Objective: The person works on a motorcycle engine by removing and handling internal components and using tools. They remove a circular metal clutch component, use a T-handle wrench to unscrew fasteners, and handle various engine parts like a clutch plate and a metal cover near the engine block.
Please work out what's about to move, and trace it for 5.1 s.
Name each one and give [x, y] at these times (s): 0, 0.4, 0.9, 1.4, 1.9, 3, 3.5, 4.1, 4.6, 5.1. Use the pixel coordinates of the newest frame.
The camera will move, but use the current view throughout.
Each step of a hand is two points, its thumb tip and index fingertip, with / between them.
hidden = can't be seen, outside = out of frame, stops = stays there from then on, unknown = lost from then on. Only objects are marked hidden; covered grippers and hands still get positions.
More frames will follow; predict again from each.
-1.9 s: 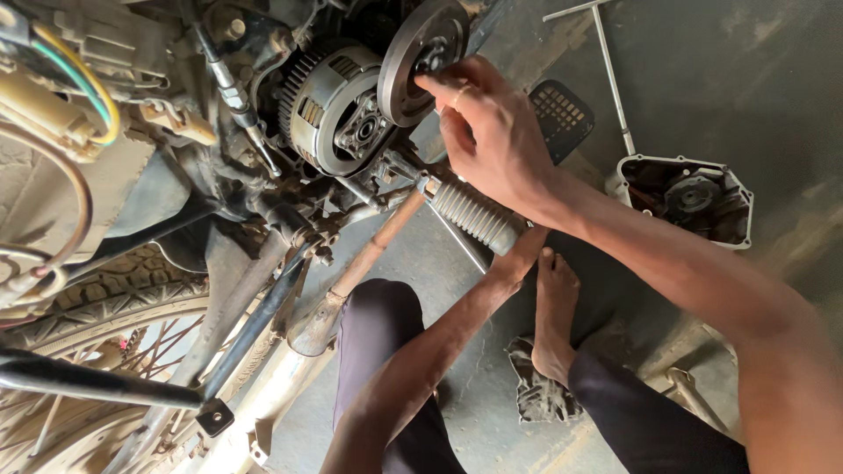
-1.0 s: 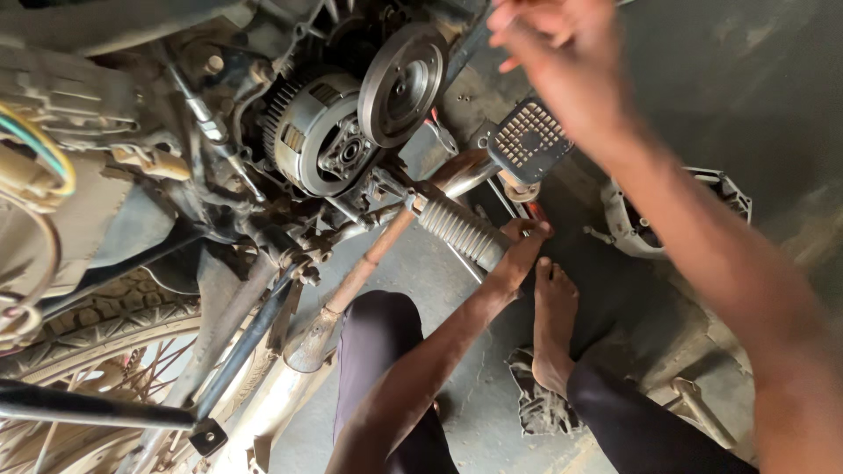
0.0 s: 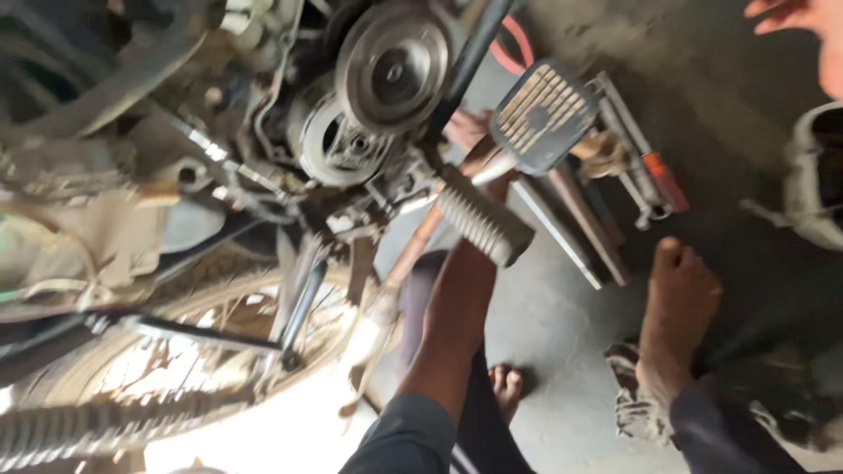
round metal clutch rotor: [393, 68] [393, 68] [393, 68] [393, 68] [393, 68] [374, 131] [378, 119] [388, 116] stops
left hand: [497, 208]/[495, 203] [506, 201]/[503, 193] [520, 207]/[518, 194] [551, 272]/[554, 254] [304, 247]/[205, 231] [317, 193]/[294, 173] [324, 182]/[296, 153] [328, 178]/[305, 156] [330, 188]/[308, 164] [330, 179]/[310, 151]
right hand: outside [652, 42]/[651, 46] [641, 69]/[638, 72] [562, 282]/[558, 265] [420, 200]/[399, 199] [360, 188]/[355, 174] [352, 186]/[348, 173] [366, 183]/[354, 165] [368, 184]/[373, 170] [362, 185]/[355, 175]

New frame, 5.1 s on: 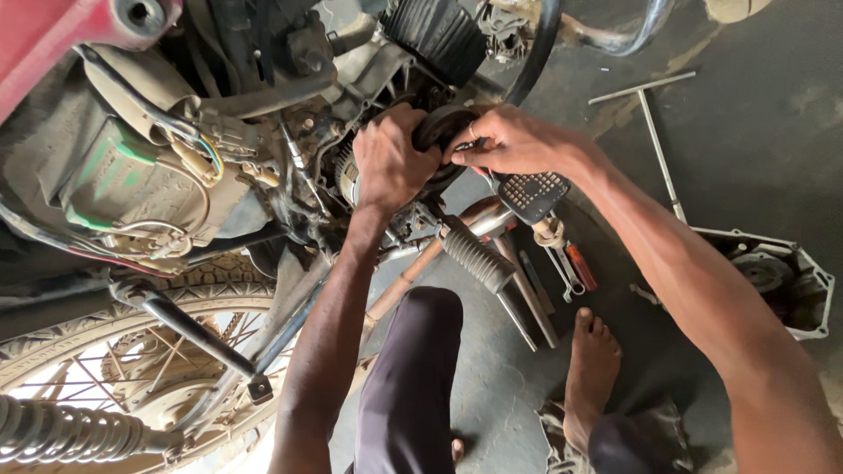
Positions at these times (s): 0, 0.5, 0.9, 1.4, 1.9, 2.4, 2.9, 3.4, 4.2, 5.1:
round metal clutch rotor: [444, 142] [443, 140] [443, 140] [448, 137] [447, 138] [451, 154] [501, 218] [664, 319] [667, 330] [653, 316]
left hand: [434, 148]/[429, 122] [430, 145]/[424, 127] [430, 143]/[424, 118] [436, 141]/[429, 116] [433, 138]/[424, 121] [443, 156]/[437, 132] [502, 226]/[498, 194] [636, 329]/[636, 295] [640, 336]/[645, 311] [623, 294]/[621, 292]
right hand: [456, 162]/[447, 156] [460, 166]/[448, 158] [485, 129]/[476, 125] [471, 147]/[473, 134] [466, 149]/[483, 149] [485, 166]/[515, 155] [524, 190]/[544, 203] [684, 299]/[680, 308] [679, 318]/[678, 350] [649, 321]/[641, 324]

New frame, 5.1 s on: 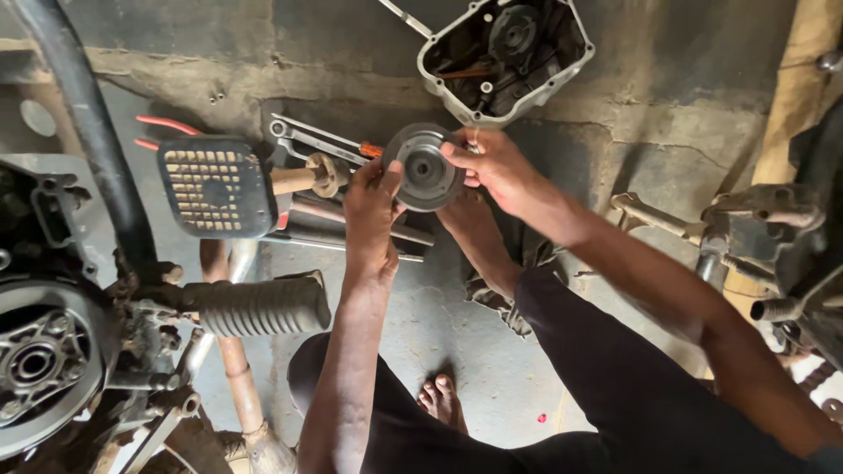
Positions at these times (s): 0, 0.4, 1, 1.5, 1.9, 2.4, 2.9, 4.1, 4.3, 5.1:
round metal clutch rotor: [424, 167] [359, 76] [368, 32] [347, 39] stops
small metal lock nut: hidden hidden hidden [395, 109] [370, 103] [377, 31] [368, 36] [354, 29] [351, 32] [343, 40]
left hand: [394, 165]/[396, 158] [370, 170]/[361, 158] [338, 169]/[307, 160] [326, 168]/[301, 164] [330, 165]/[314, 162] [325, 162]/[300, 158] [325, 166]/[302, 159] [311, 171]/[301, 165] [302, 180]/[297, 166] [298, 179]/[296, 167]
right hand: [439, 152]/[441, 156] [380, 79]/[384, 92] [388, 40]/[388, 54] [405, 73]/[386, 90] [387, 101]/[357, 91] [376, 14]/[380, 8] [374, 17]/[367, 16] [353, 48]/[352, 24] [347, 51]/[347, 22] [344, 53]/[350, 27]

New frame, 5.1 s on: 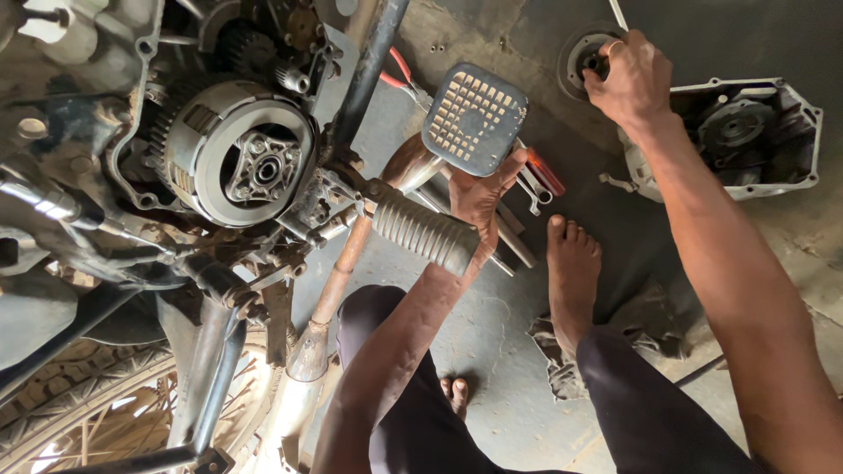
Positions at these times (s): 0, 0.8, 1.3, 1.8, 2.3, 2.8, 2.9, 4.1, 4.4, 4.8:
T-handle socket wrench: [615, 8] [615, 8] [615, 8] [615, 8] [615, 8] [615, 8] [615, 8] [730, 161] [689, 301] [732, 382]
left hand: [518, 154]/[515, 142] [534, 165]/[518, 142] [553, 178]/[541, 167] [543, 164]/[549, 168] [481, 171]/[475, 177] [451, 192]/[437, 205] [447, 193]/[433, 208] [577, 273]/[567, 232] [587, 268]/[590, 237] [605, 340]/[632, 317]
right hand: [587, 72]/[610, 55] [615, 63]/[625, 54] [527, 216]/[535, 207] [542, 227]/[553, 220] [512, 225]/[521, 205] [610, 154]/[609, 149] [679, 102]/[688, 83] [636, 212]/[629, 204] [833, 268]/[720, 251] outside/[780, 330]

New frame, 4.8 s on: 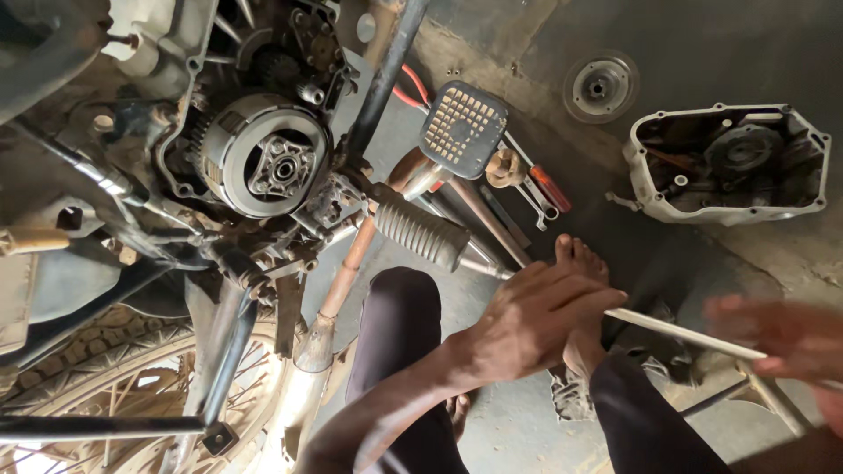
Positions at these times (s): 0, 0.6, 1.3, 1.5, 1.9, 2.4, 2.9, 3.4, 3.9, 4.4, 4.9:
T-handle socket wrench: [665, 329] [631, 299] [449, 204] [445, 202] [450, 194] [448, 198] [442, 201] [439, 201] [433, 200] [427, 193] [416, 212]
left hand: [583, 324]/[605, 300] [590, 281]/[611, 254] [482, 237]/[498, 221] [477, 234]/[494, 221] [474, 228]/[491, 205] [478, 229]/[491, 208] [472, 241]/[490, 211] [471, 236]/[489, 213] [468, 230]/[480, 208] [523, 266]/[517, 193] [630, 181]/[640, 216]
right hand: outside/[751, 327] [753, 369]/[703, 317] [543, 277]/[521, 234] [535, 278]/[514, 234] [555, 251]/[514, 223] [526, 274]/[498, 228] [531, 273]/[495, 231] [551, 264]/[506, 236] [527, 278]/[491, 260] [549, 255]/[532, 216] [551, 235]/[544, 198]

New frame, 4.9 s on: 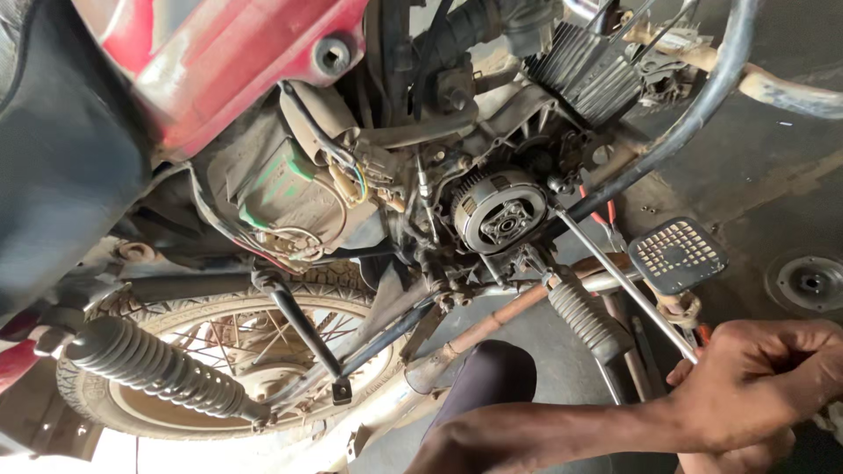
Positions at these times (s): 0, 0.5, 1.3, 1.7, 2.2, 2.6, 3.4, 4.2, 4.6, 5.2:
T-handle socket wrench: [635, 292] [650, 308] [608, 299] [637, 310] [629, 301] [633, 296] [626, 303] [617, 303] [611, 310] [654, 391]
left hand: [839, 366]/[832, 400] outside/[820, 422] [791, 358]/[810, 369] [781, 425]/[718, 436] [643, 351]/[675, 323] [648, 333]/[669, 327] [663, 335]/[663, 320] [666, 336]/[658, 321] [665, 349]/[653, 325] [608, 360]/[611, 338]
right hand: [706, 383]/[714, 351] [715, 408]/[723, 377] [648, 366]/[682, 342] [722, 393]/[709, 399] [665, 385]/[659, 362] [755, 416]/[809, 385] [781, 465]/[757, 406] outside/[702, 439] [648, 432]/[697, 384] outside

